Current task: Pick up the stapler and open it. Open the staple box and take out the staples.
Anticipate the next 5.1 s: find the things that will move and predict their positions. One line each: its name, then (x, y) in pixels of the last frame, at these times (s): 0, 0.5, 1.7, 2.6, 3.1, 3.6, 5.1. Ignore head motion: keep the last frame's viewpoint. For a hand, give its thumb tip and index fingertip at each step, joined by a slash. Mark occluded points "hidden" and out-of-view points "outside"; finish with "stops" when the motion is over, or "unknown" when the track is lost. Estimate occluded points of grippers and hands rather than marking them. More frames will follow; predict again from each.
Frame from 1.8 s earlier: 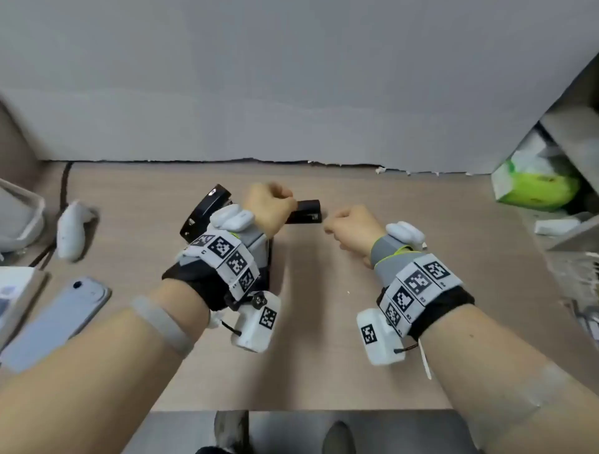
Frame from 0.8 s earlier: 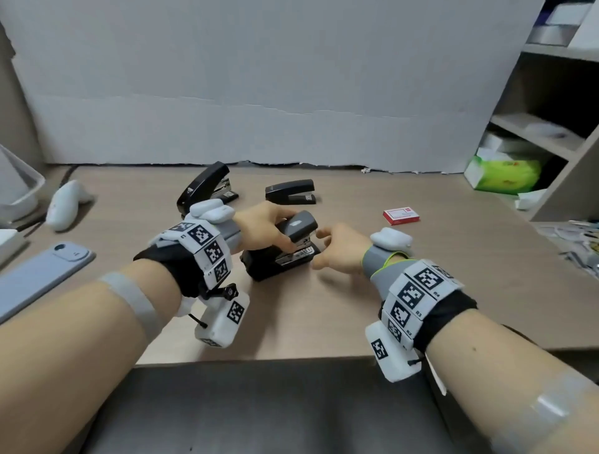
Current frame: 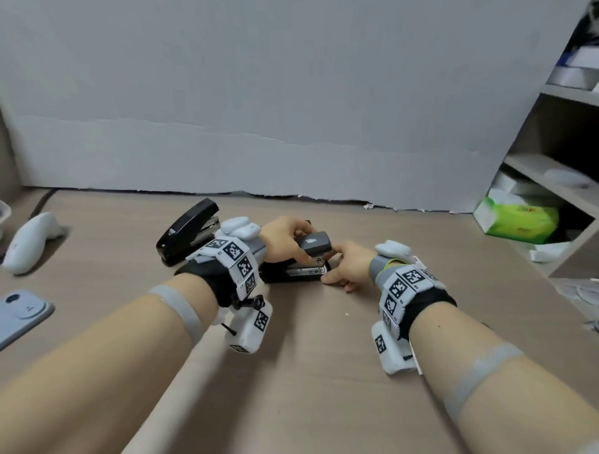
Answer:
gray and black stapler: (299, 260) (305, 262) (270, 262) (234, 239) stops
red and white staple box: hidden hidden hidden (397, 267) (365, 222) (349, 230) (359, 240)
left hand: (312, 262)/(317, 240) (336, 258)/(330, 245) (210, 220)/(234, 217) (340, 231)/(354, 232) (347, 223)/(348, 233) (331, 215)/(335, 217) (346, 234)/(351, 237)
right hand: (323, 281)/(323, 263) (320, 283)/(326, 267) (322, 286)/(329, 268) (380, 269)/(409, 265) (349, 231)/(366, 211) (361, 226)/(362, 222) (378, 243)/(371, 237)

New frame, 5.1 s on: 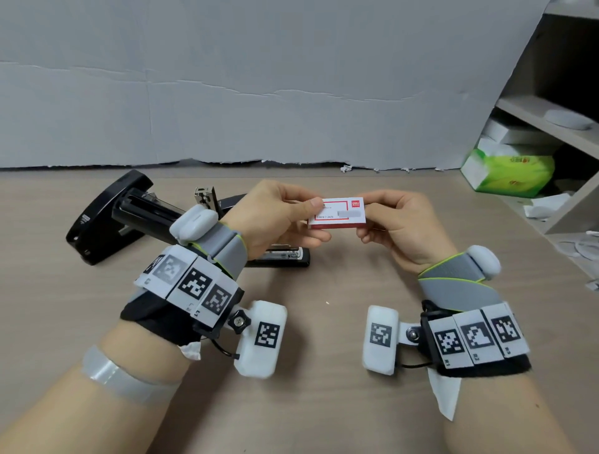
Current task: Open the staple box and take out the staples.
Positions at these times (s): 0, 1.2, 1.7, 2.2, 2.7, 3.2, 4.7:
red and white staple box: (337, 212) (332, 212) (339, 200) (343, 196) (360, 200) (345, 203) (308, 205)
left hand: (321, 204)/(327, 208) (305, 198)/(302, 208) (299, 195)/(300, 202) (293, 193)/(307, 192) (300, 208)/(318, 200) (330, 217)/(347, 192) (309, 208)/(312, 202)
right hand: (361, 212)/(353, 206) (342, 212)/(341, 202) (353, 198)/(351, 187) (345, 194)/(353, 181) (361, 199)/(362, 186) (343, 189)/(351, 186) (324, 238)/(319, 227)

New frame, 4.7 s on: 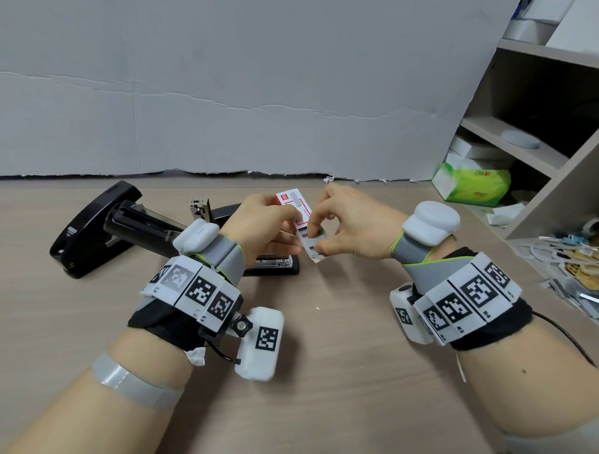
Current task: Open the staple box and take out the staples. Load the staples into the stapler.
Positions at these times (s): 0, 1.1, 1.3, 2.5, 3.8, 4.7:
red and white staple box: (298, 215) (296, 211) (293, 193) (103, 185) stops
strip of staples: hidden (307, 207) (322, 169) (262, 237) (244, 255) (246, 258)
left hand: (299, 218)/(301, 212) (292, 210)/(297, 207) (289, 194)/(290, 193) (98, 185)/(73, 179) (101, 190)/(77, 182) (100, 193)/(77, 182)
right hand: (314, 247)/(309, 236) (313, 206)/(310, 204) (331, 165)/(326, 159) (275, 238)/(272, 232) (264, 248)/(260, 247) (268, 258)/(261, 255)

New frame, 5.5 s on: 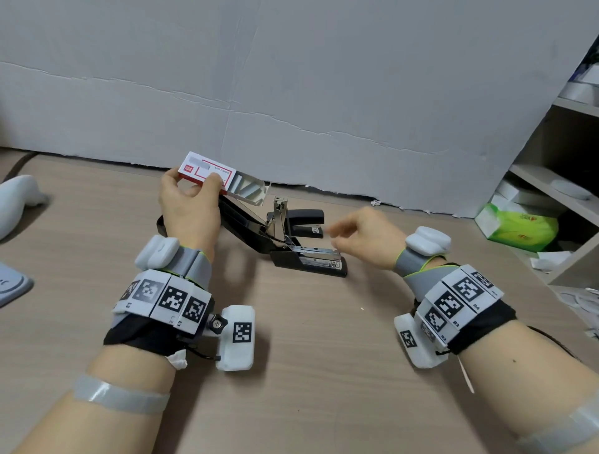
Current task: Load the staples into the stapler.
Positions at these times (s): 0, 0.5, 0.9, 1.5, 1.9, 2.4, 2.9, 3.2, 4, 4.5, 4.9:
red and white staple box: (214, 175) (227, 175) (230, 180) (228, 184) (231, 185) (230, 185) stops
strip of staples: hidden hidden hidden (310, 203) (318, 239) (306, 248) (306, 249) (311, 250) (307, 250) (308, 251) (312, 250)
left hand: (215, 175)/(197, 167) (226, 179)/(213, 153) (230, 181)/(216, 156) (223, 182)/(211, 158) stops
right hand: (334, 240)/(324, 234) (258, 203)/(251, 199) (257, 205)/(257, 204) (309, 210)/(317, 204) (316, 244)/(312, 239) (310, 253)/(307, 247) (317, 251)/(312, 241) (323, 251)/(324, 253) (304, 248)/(330, 244) (312, 254)/(326, 244) (329, 251)/(328, 245)

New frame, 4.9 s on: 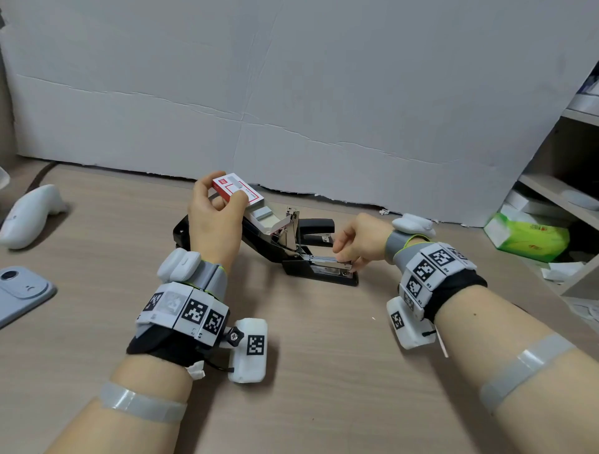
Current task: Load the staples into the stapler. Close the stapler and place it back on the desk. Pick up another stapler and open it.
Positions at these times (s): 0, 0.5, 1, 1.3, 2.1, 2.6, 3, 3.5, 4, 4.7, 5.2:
gray and black stapler: (291, 259) (291, 259) (291, 259) (290, 257) (302, 255) (327, 261) (328, 262) (325, 255) (329, 254) (357, 233) (365, 230)
small black stapler: (314, 231) (314, 231) (314, 231) (314, 231) (314, 231) (314, 231) (314, 231) (314, 231) (304, 228) (300, 245) (315, 263)
red and white staple box: (243, 197) (339, 199) (413, 257) (417, 279) hidden hidden hidden (430, 267) stops
left hand: (236, 194)/(228, 171) (296, 187)/(282, 163) (270, 178)/(272, 177) (250, 198)/(234, 191) (299, 185)/(300, 184) (360, 251)/(357, 249) (362, 242)/(361, 243) (307, 211)/(311, 215) (286, 234)/(288, 222) (274, 245)/(288, 238) (323, 274)/(328, 261)
right hand: (340, 261)/(339, 255) (304, 189)/(294, 206) (376, 245)/(379, 252) (380, 267)/(398, 271) (351, 290)/(357, 280) (351, 289)/(352, 277) (351, 289)/(350, 275) (359, 280)/(362, 256) (337, 257)/(337, 245) (358, 220)/(371, 223) (375, 214)/(388, 222)

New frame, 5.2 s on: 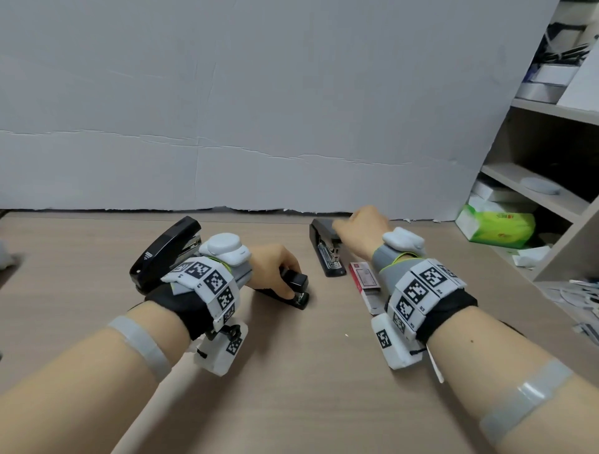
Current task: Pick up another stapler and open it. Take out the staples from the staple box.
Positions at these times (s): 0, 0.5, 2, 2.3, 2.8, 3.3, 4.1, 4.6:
small black stapler: (284, 286) (306, 296) (292, 310) (298, 308) (281, 299) stops
red and white staple box: (366, 281) (366, 281) (366, 281) (365, 285) (364, 291) (345, 281) (286, 242) (284, 235)
left hand: (292, 296)/(298, 281) (318, 296)/(321, 281) (299, 300)/(299, 281) (296, 300)/(298, 289) (312, 255)/(309, 260) (316, 244)/(313, 255) (289, 223)/(292, 210) (288, 214)/(289, 196)
right hand: (337, 228)/(350, 235) (316, 318)/(322, 306) (318, 323)/(324, 306) (323, 310)/(333, 299) (348, 290)/(375, 291) (343, 277)/(356, 283) (304, 263)/(293, 252) (303, 259)/(294, 255)

